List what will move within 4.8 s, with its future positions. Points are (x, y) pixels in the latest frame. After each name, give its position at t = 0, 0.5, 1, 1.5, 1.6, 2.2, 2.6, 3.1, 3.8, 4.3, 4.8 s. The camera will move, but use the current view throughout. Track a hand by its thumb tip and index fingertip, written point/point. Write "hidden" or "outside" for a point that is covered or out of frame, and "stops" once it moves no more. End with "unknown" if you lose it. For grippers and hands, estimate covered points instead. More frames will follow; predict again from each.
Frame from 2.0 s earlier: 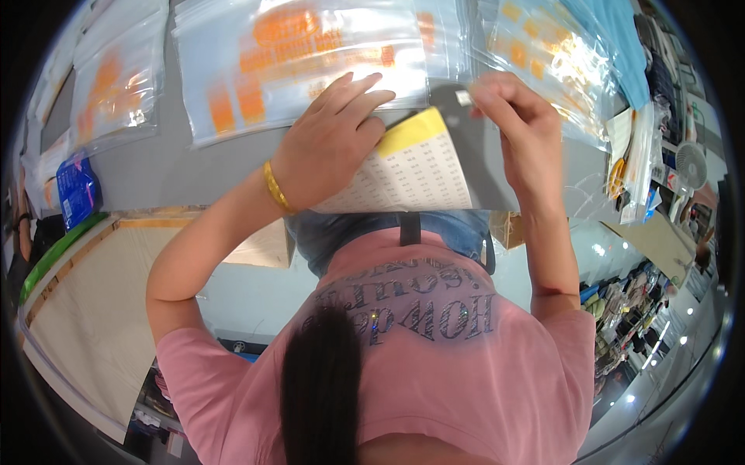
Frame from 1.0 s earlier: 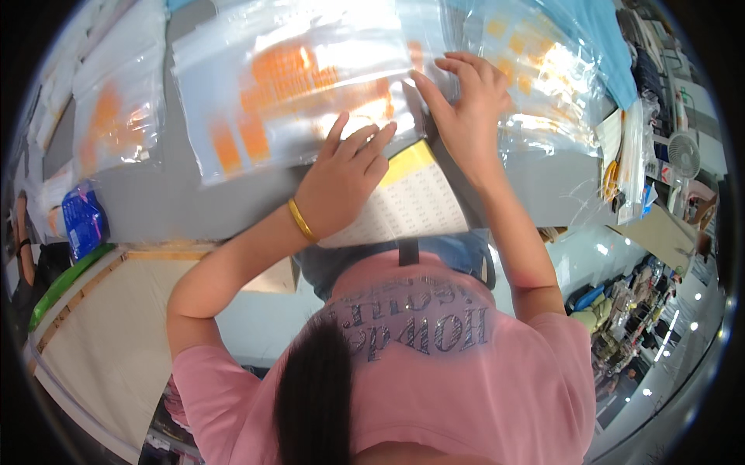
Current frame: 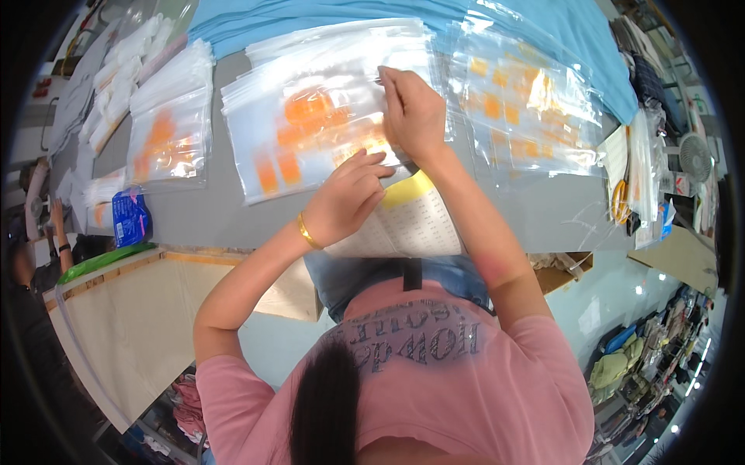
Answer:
white and yellow sticker sheet: (405, 221) (416, 209) (398, 225) (412, 220) (412, 219) (410, 216) (406, 219) (407, 222) (407, 203) (397, 219) (411, 224)
clear bag with orange print: (312, 126) (514, 105) (521, 97) (521, 97) (521, 97) (521, 97) (521, 97) (521, 97) hidden hidden hidden
clear bag with orange print: hidden (322, 132) (322, 132) (322, 132) (322, 132) (320, 129) (315, 127) (317, 125) (491, 84) (521, 100) (521, 100)
left hand: (379, 193)/(375, 194) (390, 171)/(383, 182) (395, 184)/(401, 194) (382, 191)/(380, 187) (382, 192)/(380, 188) (383, 186)/(378, 183) (381, 182)/(372, 186) (370, 213)/(370, 206) (367, 173)/(371, 180) (395, 182)/(398, 189) (380, 193)/(380, 189)
right hand: (388, 77)/(385, 69) (534, 93)/(551, 75) (419, 195)/(418, 183) (428, 135)/(429, 134) (422, 131)/(424, 131) (389, 85)/(413, 78) (394, 71)/(398, 61) (388, 70)/(396, 71) (563, 43)/(564, 41) (421, 201)/(421, 191) (418, 138)/(420, 138)

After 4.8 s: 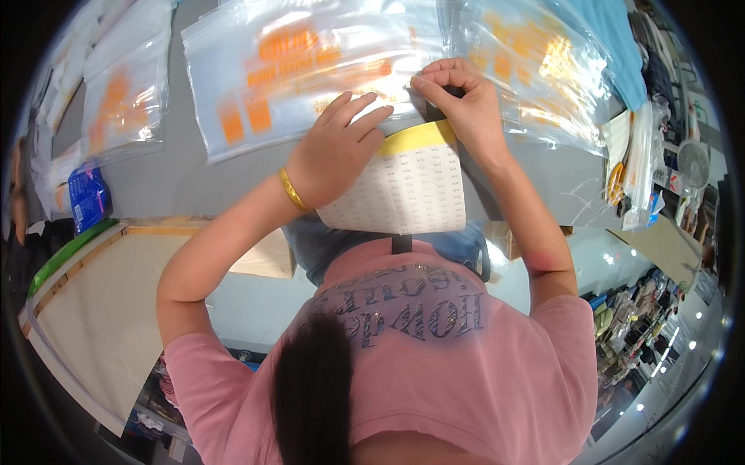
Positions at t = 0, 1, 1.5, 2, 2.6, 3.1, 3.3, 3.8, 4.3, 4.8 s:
white and yellow sticker sheet: (403, 184) (402, 182) (392, 182) (415, 167) (379, 192) (371, 200) (401, 188) (402, 178) (407, 181) (411, 176)
clear bag with orange print: (300, 76) (299, 68) (320, 43) (534, 62) stops
small white label: hidden hidden hidden hidden hidden hidden (447, 77) (444, 77) (421, 87) hidden
left hand: (368, 147)/(369, 142) (370, 144)/(367, 139) (361, 153)/(352, 151) (371, 133)/(367, 141) (379, 148)/(392, 145) (384, 157)/(385, 163) (369, 147)/(365, 141) (371, 143)/(366, 136) (385, 138)/(377, 133) (385, 132)/(383, 121)
right hand: (418, 86)/(419, 86) (388, 21)/(400, 28) outside (478, 99)/(483, 67) (407, 157)/(399, 141) (418, 166)/(414, 155) (449, 83)/(446, 78) (449, 80)/(451, 78) (429, 90)/(433, 89) (437, 75)/(457, 63)

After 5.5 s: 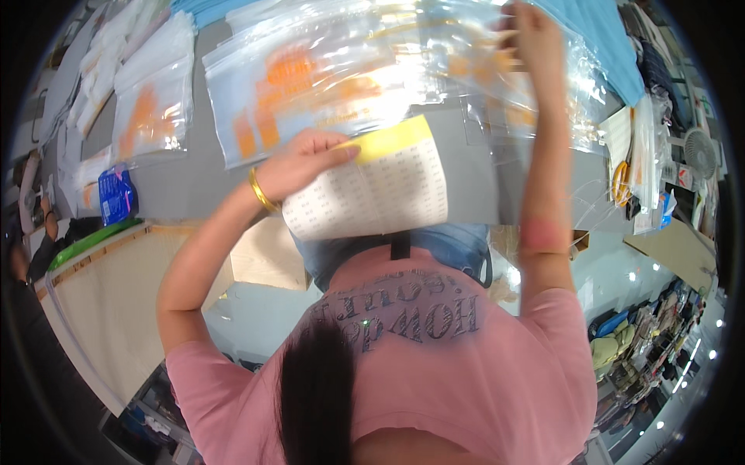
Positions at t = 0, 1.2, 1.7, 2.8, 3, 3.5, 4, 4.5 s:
white and yellow sticker sheet: (375, 184) (363, 186) (399, 188) (394, 190) (392, 189) (392, 188) (396, 177) (366, 195)
clear bag with orange print: (419, 56) (519, 67) (519, 67) (519, 67) (519, 67) (519, 67) hidden hidden
clear bag with orange print: (297, 93) (297, 93) (297, 93) (297, 87) (296, 88) (306, 79) (519, 67) (519, 67)
left hand: (358, 151)/(356, 165) (355, 142)/(369, 161) (366, 157)/(365, 149) (357, 155)/(342, 158) (357, 155)/(340, 159) (350, 164)/(337, 167) (361, 140)/(370, 149) (370, 151)/(378, 167)
right hand: (515, 10)/(503, 17) (378, 160)/(376, 154) (406, 101)/(409, 101) (378, 63)/(384, 61) (365, 62)/(375, 57) (403, 29)/(405, 31) (446, 127)/(445, 108) (391, 173)/(394, 165)

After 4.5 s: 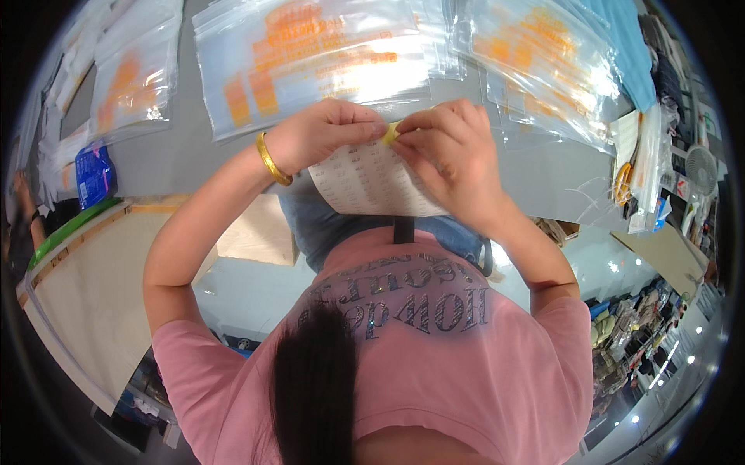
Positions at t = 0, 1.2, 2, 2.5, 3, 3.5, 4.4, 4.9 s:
white and yellow sticker sheet: (375, 174) (400, 170) (417, 151) (413, 153) (394, 168) (388, 161) (379, 168) (369, 167)
clear bag with orange print: (305, 52) (300, 58) (541, 59) stops
clear bag with orange print: hidden hidden (307, 49) (307, 49) (307, 49) (307, 49) (299, 53) (320, 40)
left hand: (382, 126)/(387, 144) (367, 126)/(366, 123) (385, 105)/(381, 123) (408, 126)/(381, 138) (421, 109)/(425, 124) (386, 119)/(371, 126) (373, 117)/(370, 114) (353, 139)/(355, 148)
right hand: (405, 152)/(409, 143) (401, 35)/(407, 29) (543, 61)/(549, 32) (458, 114)/(462, 75) (454, 133)/(453, 118) (466, 112)/(466, 104) (403, 34)/(425, 32) (463, 1)/outside

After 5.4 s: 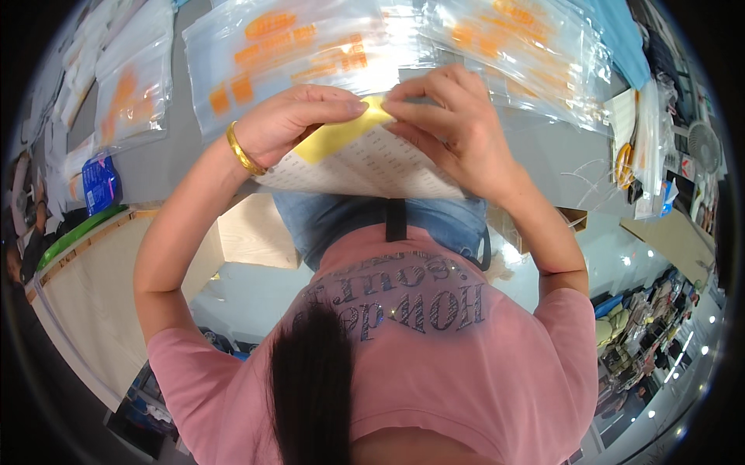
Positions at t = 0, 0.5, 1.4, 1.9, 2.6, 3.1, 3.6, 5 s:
white and yellow sticker sheet: (363, 153) (360, 158) (357, 159) (357, 156) (340, 152) (363, 160) (370, 157) (430, 124)
clear bag with orange print: (285, 52) (285, 52) (277, 58) (347, 35) (507, 29) (507, 29) (507, 29) hidden
clear bag with orange print: hidden hidden hidden (281, 59) (281, 59) (281, 59) (282, 57) (510, 28)
left hand: (355, 109)/(368, 118) (342, 113)/(339, 109) (346, 113)/(336, 113) (342, 129)/(339, 138) (356, 106)/(358, 122) (349, 117)/(344, 111) (348, 115)/(344, 111) (441, 51)/(422, 54)
right hand: (411, 133)/(403, 113) (407, 60)/(410, 62) (369, 22)/(379, 21) outside (379, 136)/(377, 123) (382, 62)/(387, 61) (371, 33)/(392, 25) (567, 45)/(576, 64)

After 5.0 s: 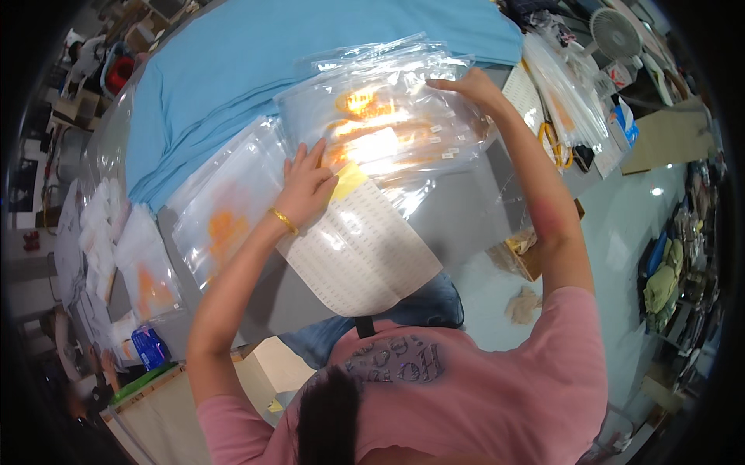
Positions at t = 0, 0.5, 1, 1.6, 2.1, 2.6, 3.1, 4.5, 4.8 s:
white and yellow sticker sheet: (359, 242) (368, 238) (350, 262) (282, 253) (274, 283) (277, 284) (266, 271) (329, 302) (339, 289)
stack of clear printed bags: (384, 122) (387, 121) (460, 43) (49, 288) (111, 348) (110, 342) hidden hidden hidden
small white label: hidden hidden hidden hidden hidden hidden hidden (321, 205) (303, 210)
left hand: (335, 181)/(326, 190) (346, 180)/(335, 190) (327, 211)/(328, 209) (246, 217)/(241, 202) (232, 228)/(225, 208) (234, 223)/(231, 206) (230, 237)/(230, 230) (296, 284)/(291, 282) (312, 275)/(303, 272)
right hand: (431, 88)/(460, 90) (442, 88)/(441, 89) (508, 41)/(501, 25) (27, 275)/(29, 270) (102, 319)/(104, 316) (99, 316)/(103, 312) (127, 253)/(122, 223) (324, 203)/(329, 201) (303, 210)/(310, 208)

